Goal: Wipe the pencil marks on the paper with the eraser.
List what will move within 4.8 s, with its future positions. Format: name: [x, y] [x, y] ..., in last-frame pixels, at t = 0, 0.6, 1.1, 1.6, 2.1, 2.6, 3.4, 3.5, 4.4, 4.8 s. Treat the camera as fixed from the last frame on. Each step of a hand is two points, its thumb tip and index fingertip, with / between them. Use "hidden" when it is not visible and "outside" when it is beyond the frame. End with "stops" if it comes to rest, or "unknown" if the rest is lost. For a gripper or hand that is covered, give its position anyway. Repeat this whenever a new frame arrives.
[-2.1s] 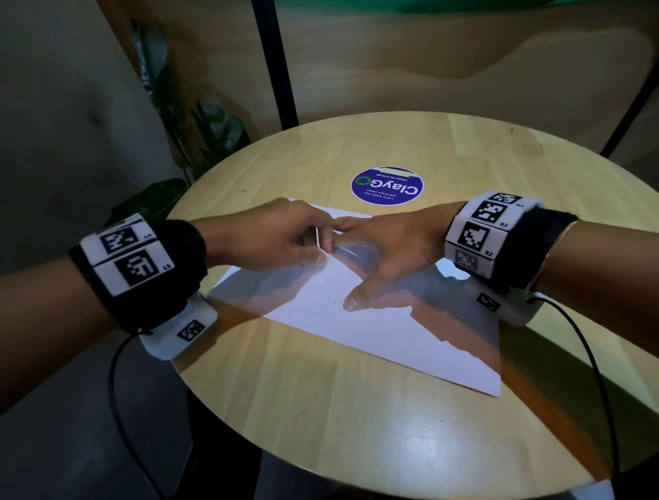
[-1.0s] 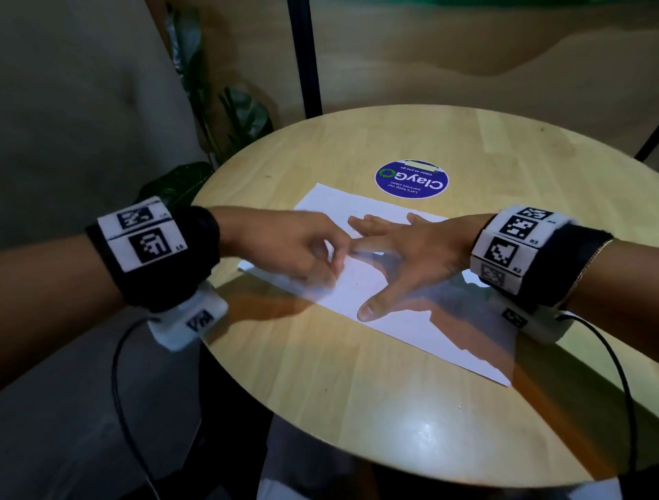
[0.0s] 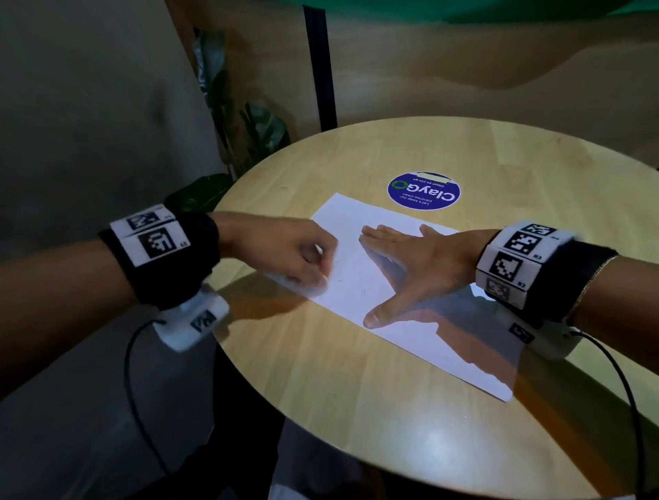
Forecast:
white sheet of paper: [399, 287] [397, 283] [396, 278] [396, 278] [396, 278] [395, 278] [393, 267] stops
small white eraser: hidden hidden [361, 262] [367, 257] [363, 266] [370, 282] [371, 252] [375, 241] [379, 269] [365, 255]
left hand: [320, 284]/[313, 278] [324, 255]/[321, 250] [360, 264]/[356, 260] [368, 258]/[365, 257] [363, 265]/[357, 261] [368, 274]/[360, 267] [374, 249]/[369, 246] [376, 240]/[371, 236] [380, 259]/[373, 255] [369, 253]/[364, 251]
right hand: [369, 319]/[365, 235] [372, 317]/[352, 239] [374, 312]/[345, 245] [373, 313]/[354, 258] [372, 312]/[349, 254] [375, 307]/[360, 241] [385, 290]/[371, 224] [385, 291]/[372, 224] [387, 300]/[371, 231] [387, 300]/[376, 223]

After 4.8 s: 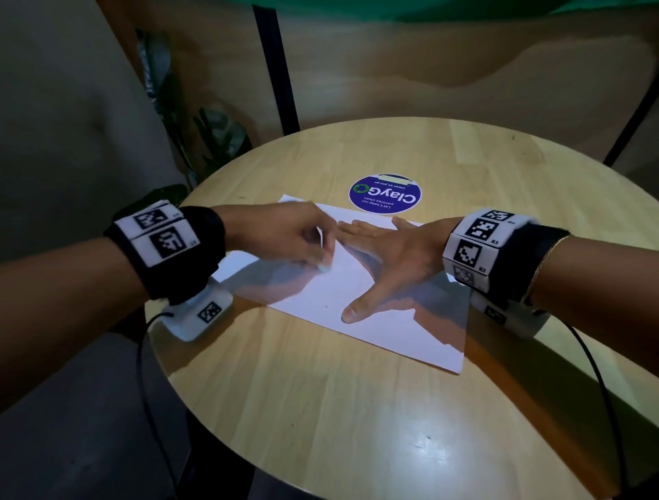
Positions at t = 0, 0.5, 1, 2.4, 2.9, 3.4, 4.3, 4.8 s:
white sheet of paper: [352, 276] [352, 276] [350, 277] [347, 270] [347, 272] [346, 271] [340, 278] [340, 282]
small white eraser: [324, 267] [335, 309] [334, 325] [339, 284] [339, 284] [353, 304] [334, 293] [333, 266]
left hand: [329, 265]/[323, 264] [338, 296]/[333, 295] [334, 307]/[331, 308] [340, 289]/[336, 287] [340, 284]/[337, 282] [351, 292]/[346, 286] [330, 290]/[324, 282] [335, 263]/[327, 256]
right hand: [347, 316]/[336, 232] [348, 325]/[337, 231] [349, 327]/[339, 231] [359, 332]/[329, 269] [357, 332]/[327, 264] [358, 332]/[337, 268] [351, 328]/[329, 245] [349, 327]/[326, 246]

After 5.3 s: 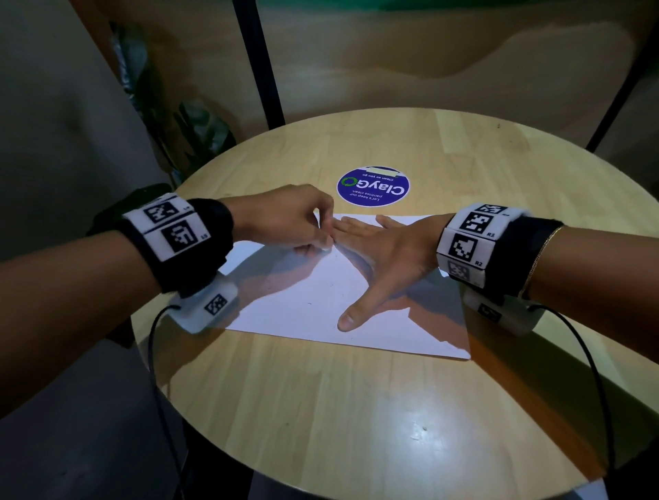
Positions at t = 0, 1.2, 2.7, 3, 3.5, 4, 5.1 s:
white sheet of paper: [329, 277] [328, 283] [297, 291] [296, 288] stops
small white eraser: [325, 248] [337, 256] [343, 278] [358, 284] [349, 251] [332, 253] [320, 262]
left hand: [331, 249]/[322, 245] [334, 256]/[331, 252] [342, 278]/[334, 270] [353, 277]/[345, 270] [349, 251]/[341, 248] [335, 251]/[331, 251] [325, 261]/[319, 260]
right hand: [340, 323]/[320, 228] [346, 309]/[327, 235] [345, 315]/[334, 238] [345, 314]/[335, 234] [344, 314]/[335, 226] [342, 313]/[341, 223] [340, 319]/[327, 233]

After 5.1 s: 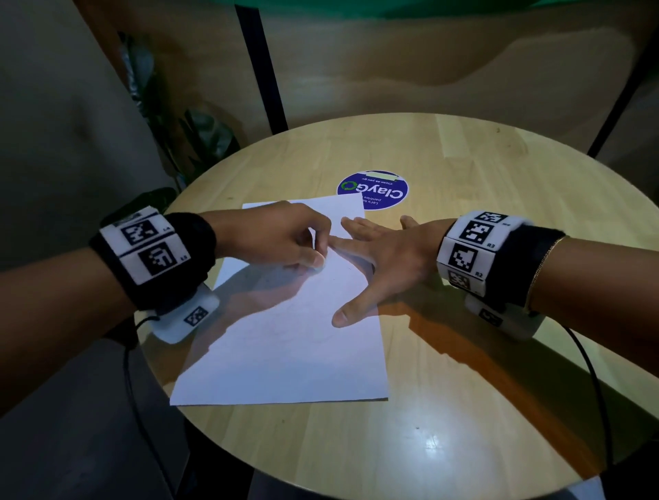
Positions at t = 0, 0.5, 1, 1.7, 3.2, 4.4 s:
white sheet of paper: [292, 286] [291, 286] [286, 268] stops
small white eraser: [319, 264] [313, 264] [321, 252] [334, 264] [317, 296] [305, 262]
left hand: [324, 263]/[318, 262] [317, 265]/[311, 263] [323, 254]/[316, 251] [336, 267]/[333, 264] [322, 294]/[317, 292] [309, 271]/[301, 265]
right hand: [338, 320]/[326, 236] [336, 321]/[327, 236] [321, 293]/[322, 248] [335, 326]/[323, 250] [336, 326]/[323, 239] [305, 324]/[293, 244]

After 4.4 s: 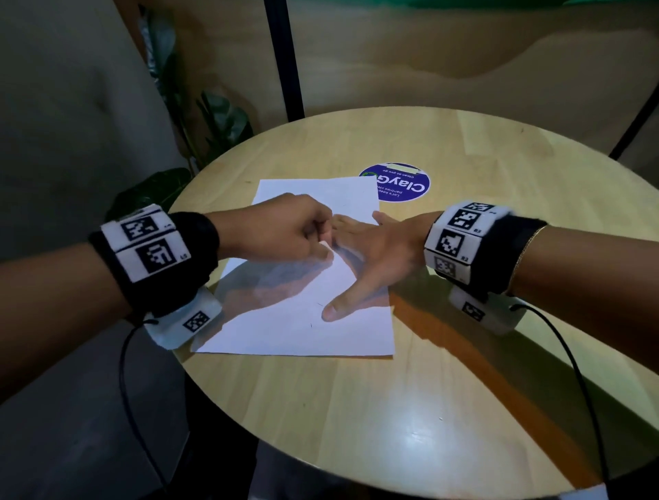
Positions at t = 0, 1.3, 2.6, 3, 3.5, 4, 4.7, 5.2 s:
small white eraser: [326, 249] [322, 285] [320, 244] [321, 283] [316, 260] [308, 251] [309, 282] [308, 280]
left hand: [330, 258]/[322, 252] [326, 275]/[319, 270] [326, 240]/[318, 240] [326, 272]/[316, 269] [318, 260]/[313, 259] [314, 246]/[313, 247] [304, 277]/[312, 278] [302, 276]/[311, 278]
right hand: [326, 311]/[314, 231] [330, 305]/[315, 231] [330, 308]/[315, 227] [333, 311]/[314, 244] [335, 312]/[311, 231] [331, 298]/[309, 228] [311, 304]/[311, 232] [320, 325]/[308, 232]

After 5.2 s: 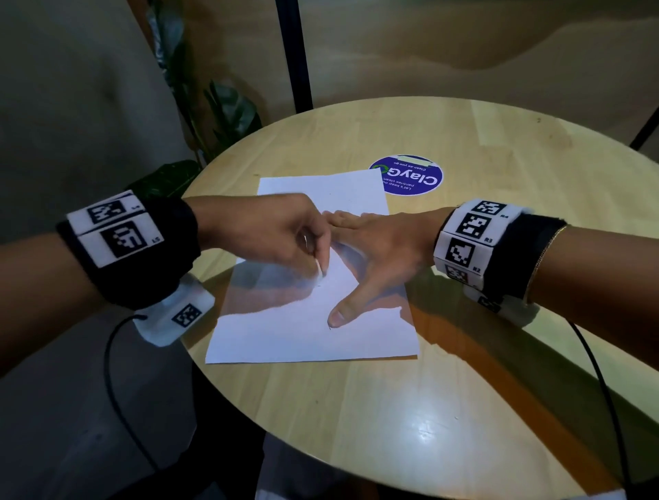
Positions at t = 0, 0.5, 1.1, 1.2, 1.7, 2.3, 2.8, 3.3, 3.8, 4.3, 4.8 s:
white sheet of paper: [316, 256] [316, 255] [317, 255] [316, 255] [319, 254] [320, 251] [329, 261] [332, 272] [331, 270] [329, 268] [331, 257]
small white eraser: [319, 272] [328, 256] [337, 290] [331, 283] [327, 309] [315, 286] [318, 242] [362, 288] [350, 295] [343, 252] [345, 250]
left hand: [314, 268]/[322, 271] [326, 259]/[333, 260] [331, 287]/[339, 287] [326, 281]/[334, 281] [319, 302]/[331, 305] [312, 286]/[318, 286] [316, 244]/[314, 241] [356, 281]/[354, 279] [350, 284]/[345, 282] [342, 250]/[342, 251] [346, 252]/[342, 249]
right hand: [332, 318]/[319, 224] [332, 314]/[317, 225] [333, 320]/[316, 227] [334, 320]/[316, 225] [336, 319]/[322, 221] [335, 317]/[324, 219] [359, 293]/[367, 264] [363, 333]/[351, 233] [360, 329]/[352, 231] [359, 325]/[354, 229] [372, 304]/[354, 218]

